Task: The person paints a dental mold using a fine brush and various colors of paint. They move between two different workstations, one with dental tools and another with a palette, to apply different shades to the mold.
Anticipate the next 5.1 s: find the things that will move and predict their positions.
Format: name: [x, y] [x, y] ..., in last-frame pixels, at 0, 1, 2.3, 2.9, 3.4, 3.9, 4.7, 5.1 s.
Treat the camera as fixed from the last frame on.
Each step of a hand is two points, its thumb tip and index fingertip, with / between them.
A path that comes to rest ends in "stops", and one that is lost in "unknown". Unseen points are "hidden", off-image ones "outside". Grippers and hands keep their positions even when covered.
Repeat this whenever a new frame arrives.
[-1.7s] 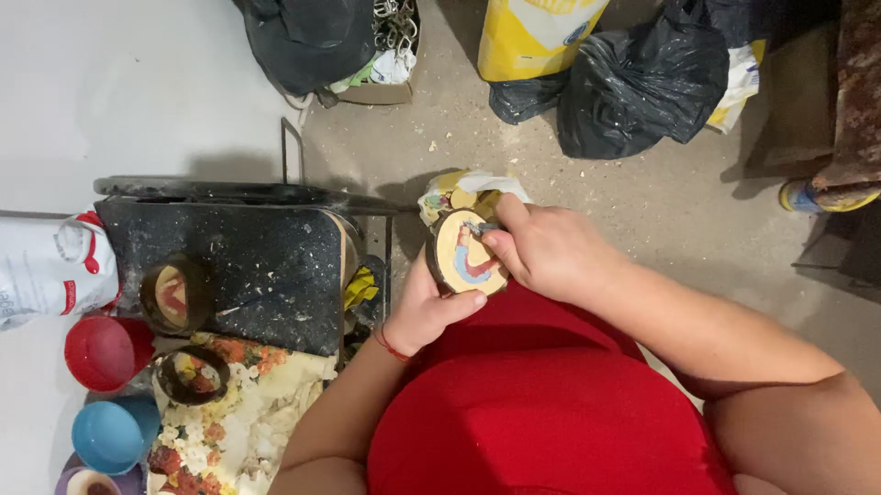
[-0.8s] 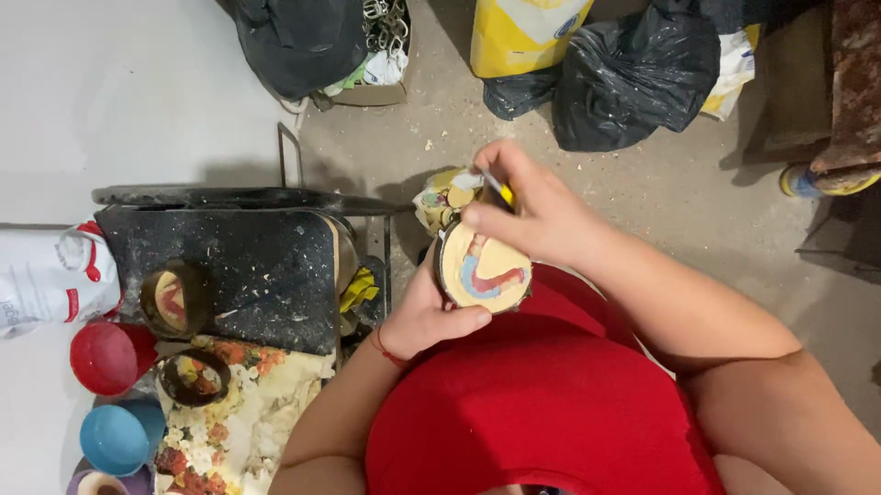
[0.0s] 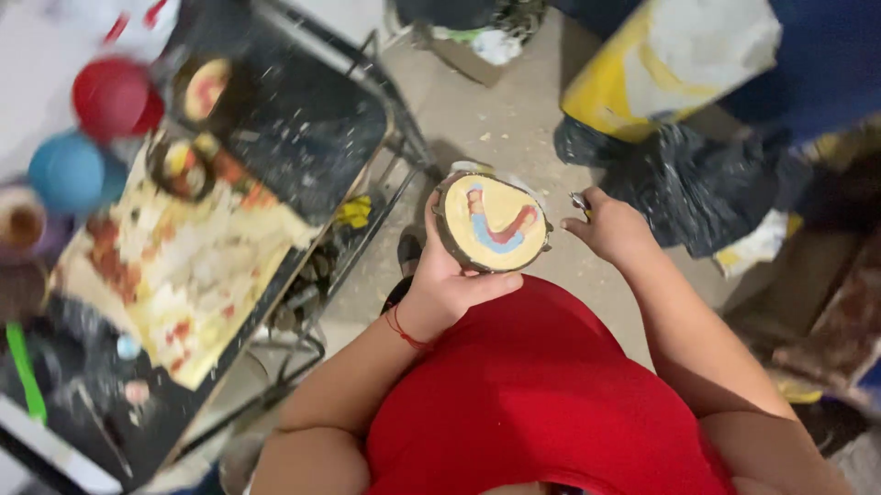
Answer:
round metal flask with dental mold: [491, 223] [256, 487] [374, 355] [388, 339] [391, 343] [412, 329] [354, 312] [320, 445]
yellow utility knife: [582, 205] [220, 472] [420, 336] [435, 321] [425, 321] [461, 276] [464, 204] [284, 179]
left hand: [512, 283]/[453, 187] [269, 471]/[257, 423] [415, 372]/[379, 313] [405, 369]/[367, 287] [413, 371]/[376, 297] [422, 365]/[403, 282] [386, 346]/[354, 308] [364, 445]/[311, 446]
right hand: [565, 225]/[582, 209] outside/[233, 476] [431, 346]/[443, 326] [446, 323]/[457, 307] [437, 330]/[457, 311] [431, 299]/[450, 256] [452, 225]/[469, 198] [289, 188]/[270, 171]

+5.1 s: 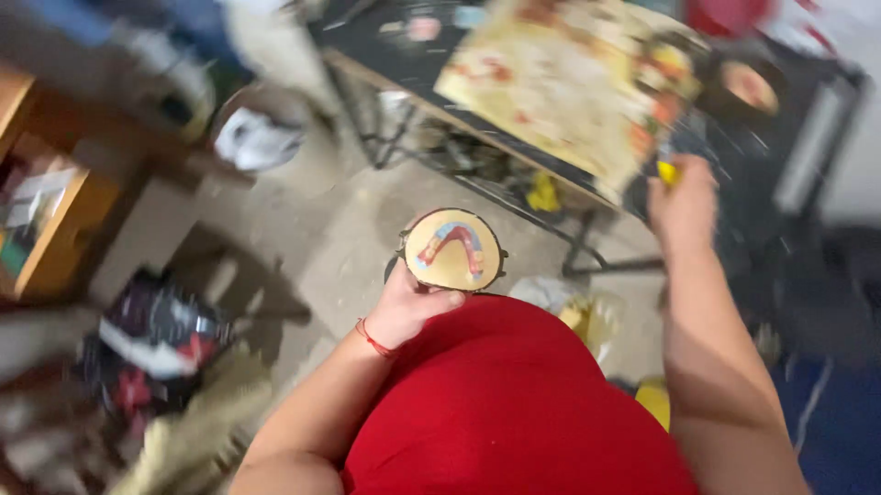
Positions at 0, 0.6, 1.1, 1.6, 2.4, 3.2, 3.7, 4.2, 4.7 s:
round metal flask with dental mold: [452, 252] [227, 255] [92, 285] [62, 409] outside [0, 210] outside outside outside
left hand: [462, 299]/[445, 239] [227, 293]/[169, 242] [39, 346]/[65, 310] [35, 448]/[52, 395] outside [164, 356]/[191, 377] [125, 360]/[150, 376] outside outside
right hand: [657, 177]/[676, 158] [272, 217]/[270, 237] [101, 267]/[85, 259] [105, 241]/[113, 239] outside outside outside outside outside

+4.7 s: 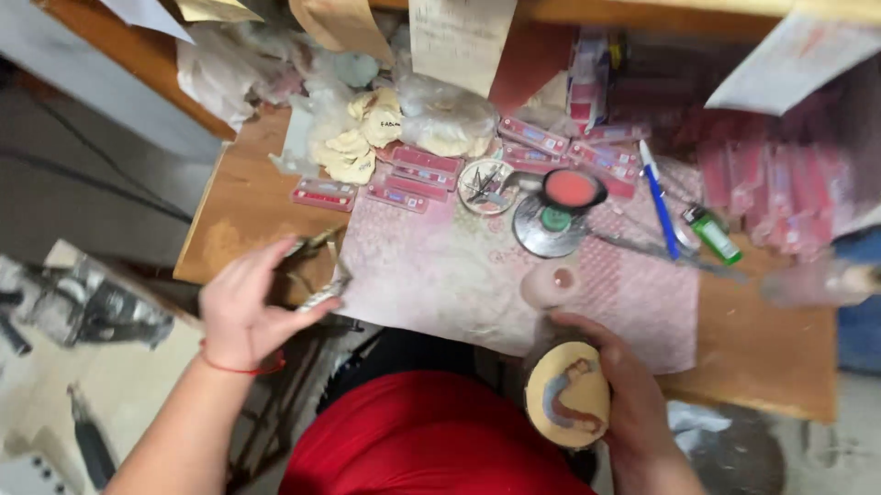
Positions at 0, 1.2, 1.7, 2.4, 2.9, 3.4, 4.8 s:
round metal flask with dental mold: [566, 392] [428, 272] [425, 259] stops
brass dental articulator: [312, 271] [252, 205] stops
open plastic bottle: [552, 286] [544, 279] [761, 339] stops
round metal alcohol burner: [551, 224] [551, 224] [551, 224] [532, 242] [531, 255] stops
green burner cap: [555, 219] [555, 219] [555, 219] [555, 219] [537, 253] [639, 308] [628, 304]
green lighter: [712, 234] [712, 234] [712, 234] [712, 234] [712, 234] [712, 234] [578, 274]
left hand: [339, 302]/[294, 241] [419, 335]/[417, 232] [377, 254]/[408, 219] [378, 243]/[417, 220] [376, 247]/[418, 222] stops
right hand: [608, 349]/[565, 322] [512, 290]/[584, 249] [714, 331]/[853, 376] [500, 280]/[567, 220] [513, 252]/[549, 239] [628, 314]/[654, 287] [574, 283]/[570, 255]

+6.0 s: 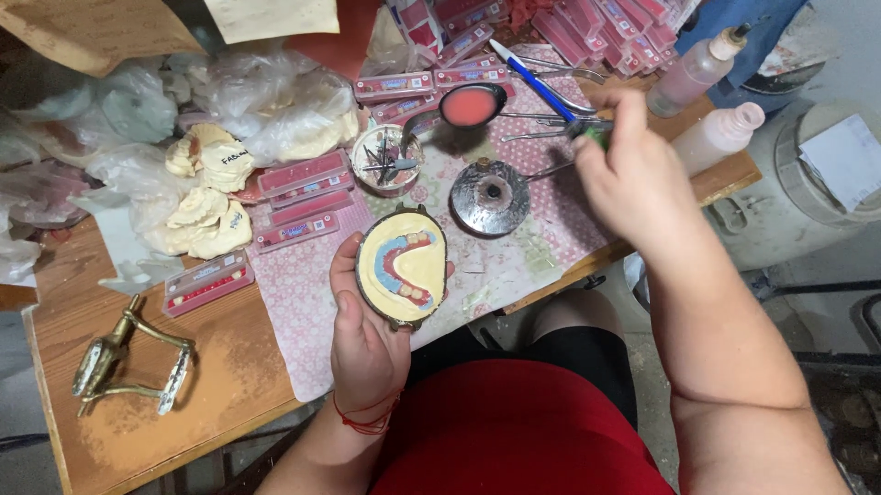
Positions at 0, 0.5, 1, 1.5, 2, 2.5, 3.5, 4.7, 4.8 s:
round metal flask with dental mold: [402, 267] [402, 268] [402, 268] [402, 269] [403, 266] [403, 268] [397, 279] [427, 294] [426, 284]
green lighter: [589, 133] [531, 196] [527, 192] [535, 187] [530, 183] [518, 188] [602, 94] stops
metal wax spatula: [553, 169] [553, 169] [553, 169] hidden hidden hidden [557, 172] [565, 203] [563, 204]
left hand: [346, 294]/[359, 238] [348, 295]/[363, 240] [346, 298]/[361, 239] [343, 296]/[358, 236] [341, 293]/[359, 238] [343, 297]/[361, 238] [356, 302]/[369, 234] [447, 379]/[404, 228] [437, 366]/[399, 222]
right hand: [585, 138]/[598, 105] [522, 202]/[522, 196] [520, 200]/[526, 187] [516, 201]/[534, 175] [522, 191]/[537, 170] [513, 198]/[534, 173] [578, 172]/[585, 177] [572, 189]/[550, 187] [574, 192]/[552, 189]

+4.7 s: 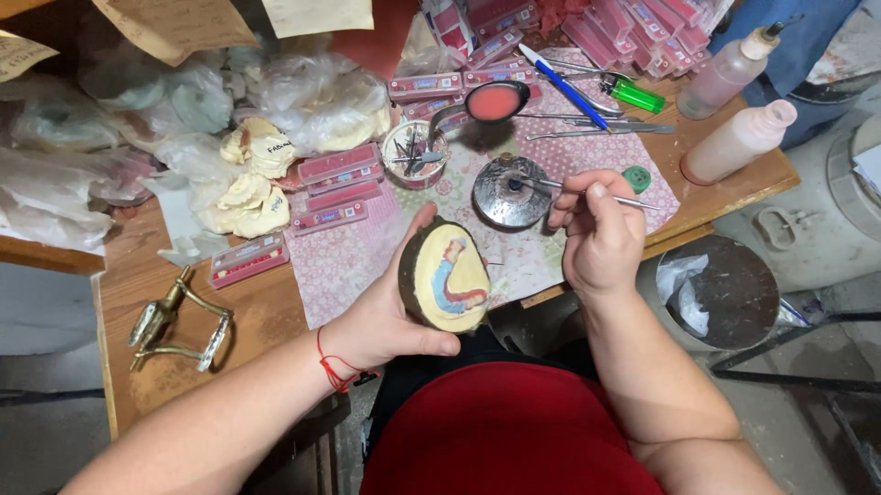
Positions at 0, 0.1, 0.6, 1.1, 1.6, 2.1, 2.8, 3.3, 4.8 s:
round metal flask with dental mold: [446, 276] [447, 268] [443, 253] [442, 264] [447, 275] [445, 271] [445, 266] [444, 266] [438, 257]
left hand: [461, 358]/[428, 214] [453, 346]/[424, 209] [456, 322]/[421, 197] [453, 332]/[428, 206] [458, 339]/[438, 213] [457, 334]/[438, 214] [457, 331]/[433, 216] [459, 330]/[435, 223] [448, 318]/[435, 231]

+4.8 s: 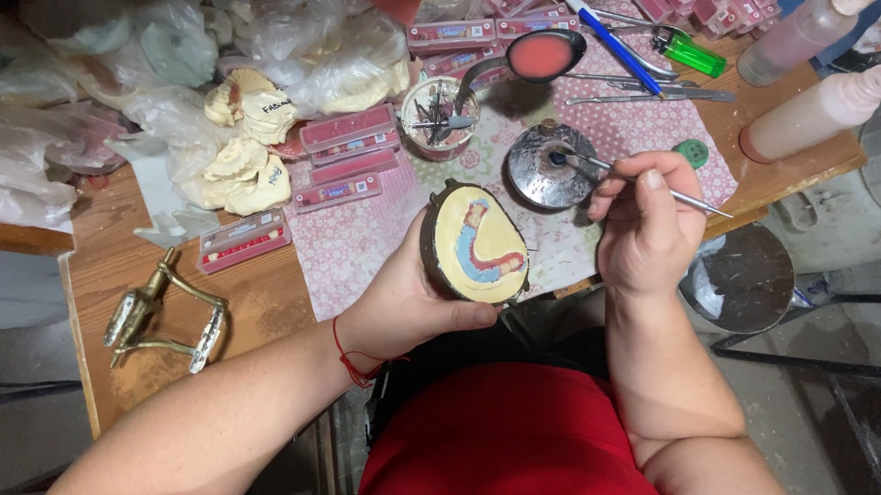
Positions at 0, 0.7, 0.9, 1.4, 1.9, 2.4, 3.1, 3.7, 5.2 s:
round metal flask with dental mold: [476, 245] [481, 250] [481, 251] [483, 252] [482, 252] [482, 252] [486, 254] stops
metal wax spatula: [647, 183] [646, 183] [648, 184] [648, 185] [648, 184] [647, 185] [619, 248] [570, 290] [582, 294]
left hand: [490, 317]/[470, 212] [494, 323]/[477, 221] [496, 323]/[476, 217] [494, 326]/[476, 212] [495, 326]/[475, 211] [497, 327]/[475, 208] [503, 335]/[478, 205] [508, 343]/[484, 206] [494, 338]/[484, 215]
right hand: [649, 173]/[625, 167] [646, 174]/[626, 167] [645, 175]/[625, 168] [645, 174]/[625, 167] [646, 174]/[626, 167] [646, 173]/[625, 166] [626, 259]/[597, 227] [583, 310]/[545, 283] [569, 311]/[530, 278]

